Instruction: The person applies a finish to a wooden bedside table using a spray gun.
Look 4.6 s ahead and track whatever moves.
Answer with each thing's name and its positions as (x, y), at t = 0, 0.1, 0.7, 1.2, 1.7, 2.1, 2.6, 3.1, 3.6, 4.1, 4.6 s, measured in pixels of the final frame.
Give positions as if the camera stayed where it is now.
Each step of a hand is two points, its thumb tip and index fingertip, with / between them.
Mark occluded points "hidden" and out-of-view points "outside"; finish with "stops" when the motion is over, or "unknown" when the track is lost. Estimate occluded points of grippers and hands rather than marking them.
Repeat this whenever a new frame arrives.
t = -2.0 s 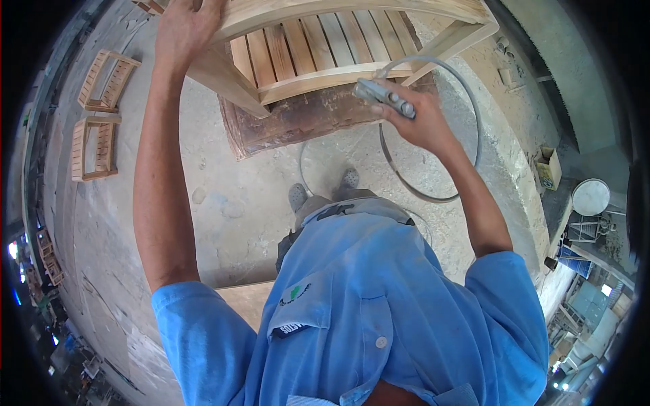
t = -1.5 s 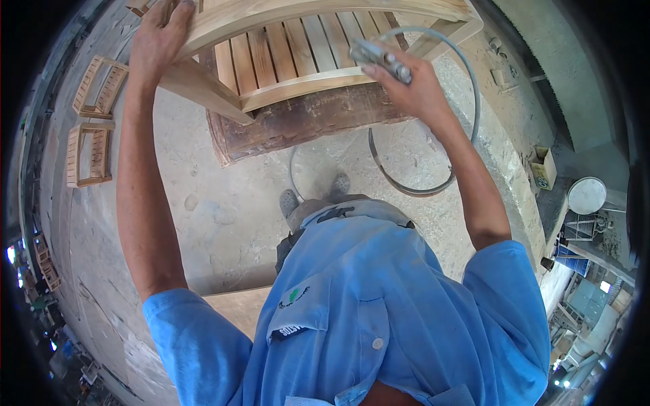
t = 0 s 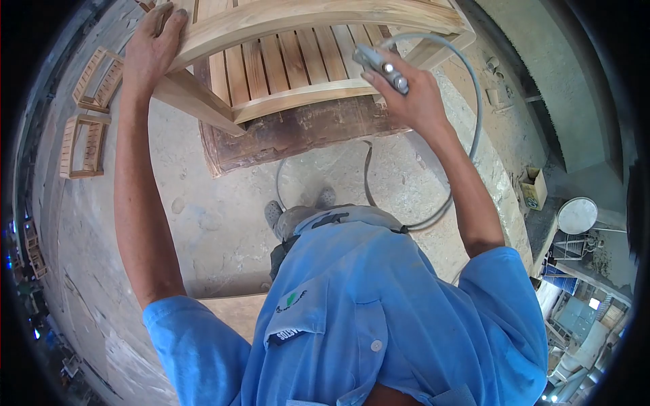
slatted wooden bedside table: (297, 49) (296, 49) (303, 48) (298, 50) (288, 49) (280, 36) (264, 34) (257, 42) (273, 32) (285, 22) (263, 15)
metal spray gun with hose: (381, 68) (377, 60) (396, 75) (400, 68) (401, 60) (413, 92) (371, 103) (298, 137) (373, 107) (409, 100) (414, 49)
left hand: (177, 14)/(168, 4) (176, 14)/(166, 5) (177, 14)/(167, 5) (174, 14)/(164, 7) (175, 17)/(165, 8) (185, 17)/(176, 4) (184, 18)/(175, 8) (180, 22)/(167, 7) (182, 15)/(175, 5) (197, 15)/(183, 5) (205, 47)/(201, 2)
right hand: (368, 81)/(376, 59) (366, 72)/(374, 50) (386, 86)/(395, 64) (390, 82)/(397, 62) (391, 75)/(399, 53) (397, 97)/(409, 79) (359, 112)/(370, 89) (291, 152)/(294, 119) (358, 116)/(368, 94) (397, 105)/(413, 85) (394, 52)/(425, 29)

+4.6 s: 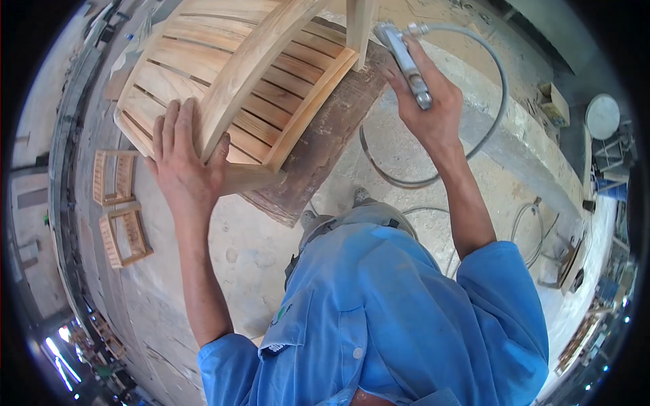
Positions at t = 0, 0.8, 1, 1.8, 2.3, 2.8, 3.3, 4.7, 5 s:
slatted wooden bedside table: (254, 86) (239, 86) (252, 73) (207, 68) (179, 74) (182, 73) (240, 65) (252, 24) (244, 20)
metal spray gun with hose: (404, 64) (380, 92) (380, 70) (226, 57) (273, 29) (283, 27) (266, 73) (410, 130) (373, 145)
left hand: (219, 137)/(190, 101) (195, 119)/(173, 87) (154, 87)/(139, 71) (160, 63)/(149, 46) (150, 61)/(137, 47) (150, 62)/(138, 48) (165, 41)/(157, 32) outside outside
right hand: (388, 73)/(406, 40) (366, 101)/(379, 76) (368, 77)/(376, 54) (211, 61)/(234, 72) (256, 32)/(276, 41) (266, 34)/(285, 31) (254, 84)/(262, 73) (405, 136)/(412, 121) (367, 156)/(375, 135)

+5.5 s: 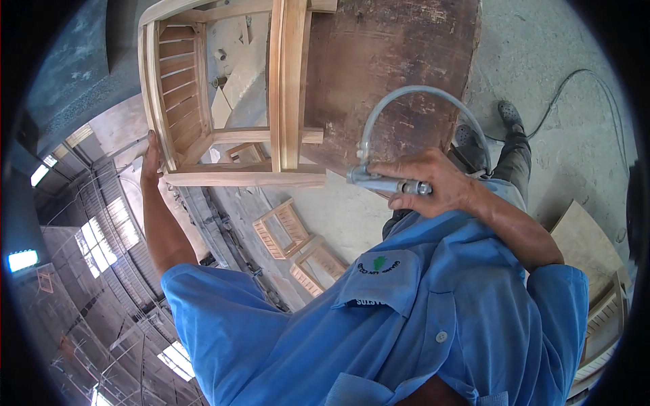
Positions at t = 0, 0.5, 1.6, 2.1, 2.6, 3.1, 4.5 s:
slatted wooden bedside table: (236, 91) (235, 81) (224, 110) (234, 108) (240, 114) (236, 98) (252, 93)
metal spray gun with hose: (386, 183) (431, 82) (226, 78) (137, 61) (199, 233) (165, 65) hidden
left hand: (151, 132)/(154, 139) (152, 135)/(156, 139) (162, 172)/(155, 170) (221, 176)/(218, 177) (229, 176)/(223, 176) (233, 171)/(228, 170) (228, 173)/(225, 171)
right hand: (392, 208)/(373, 169) (429, 111)/(422, 66) (233, 115)/(207, 48) (142, 101)/(140, 38) (218, 254)/(186, 216) (173, 106)/(171, 45) unknown

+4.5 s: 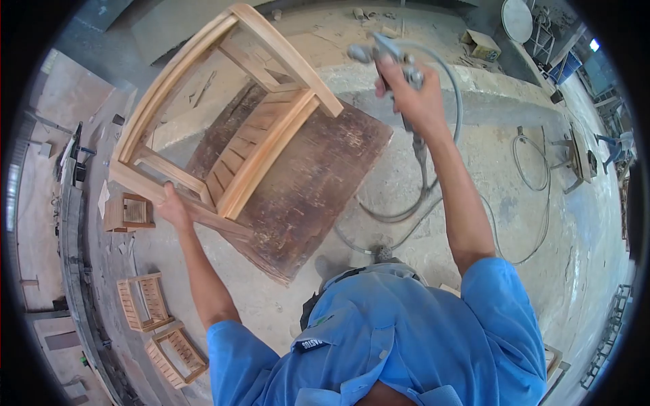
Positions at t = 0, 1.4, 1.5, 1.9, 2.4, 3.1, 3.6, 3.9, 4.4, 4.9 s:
slatted wooden bedside table: (229, 132) (209, 143) (211, 142) (215, 150) (235, 147) (273, 173) (273, 199) (273, 199) (292, 195) (306, 215)
metal spray gun with hose: (391, 59) (341, 191) (337, 194) (323, 219) (343, 224) (365, 242) (316, 294) (327, 296) (436, 314) (469, 348)
worn brown turntable board: (289, 178) (289, 178) (289, 178) (289, 178) (289, 178) (289, 178) (289, 178) (289, 178) (320, 196) (319, 189)
left hand: (169, 183)/(162, 182) (162, 169)/(158, 171) (162, 168)/(158, 169) (167, 174)/(159, 170) (162, 185)/(155, 186) (196, 241)/(188, 241) (260, 320)/(255, 311) (288, 345)/(286, 344) (313, 291)/(304, 268) (320, 293)/(317, 276)
right hand: (380, 62)/(379, 78) (329, 195)/(341, 183) (326, 198)/(335, 194) (327, 219)/(323, 220) (342, 229)/(335, 221) (367, 252)/(355, 237) (306, 307)/(296, 281) (325, 306)/(323, 287) (439, 330)/(433, 300) (473, 362)/(467, 337)

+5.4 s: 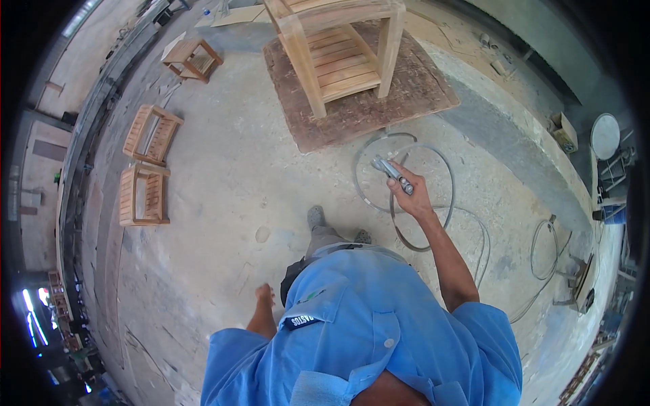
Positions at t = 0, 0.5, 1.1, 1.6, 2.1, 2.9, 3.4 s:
slatted wooden bedside table: (335, 43) (335, 43) (335, 43) (335, 43) (335, 43) (330, 8) outside
metal spray gun with hose: (392, 174) (417, 122) (475, 144) (439, 170) (389, 151) (400, 111) (338, 52)
left hand: (266, 280)/(270, 283) (268, 245)/(266, 244) (278, 254)/(278, 255) (274, 240)/(272, 242) (252, 208)/(248, 211) outside outside
right hand: (387, 181)/(390, 162) (414, 147)/(417, 110) (471, 156)/(476, 133) (436, 171)/(437, 161) (390, 155)/(389, 143) (396, 112)/(403, 113) (334, 62)/(344, 51)

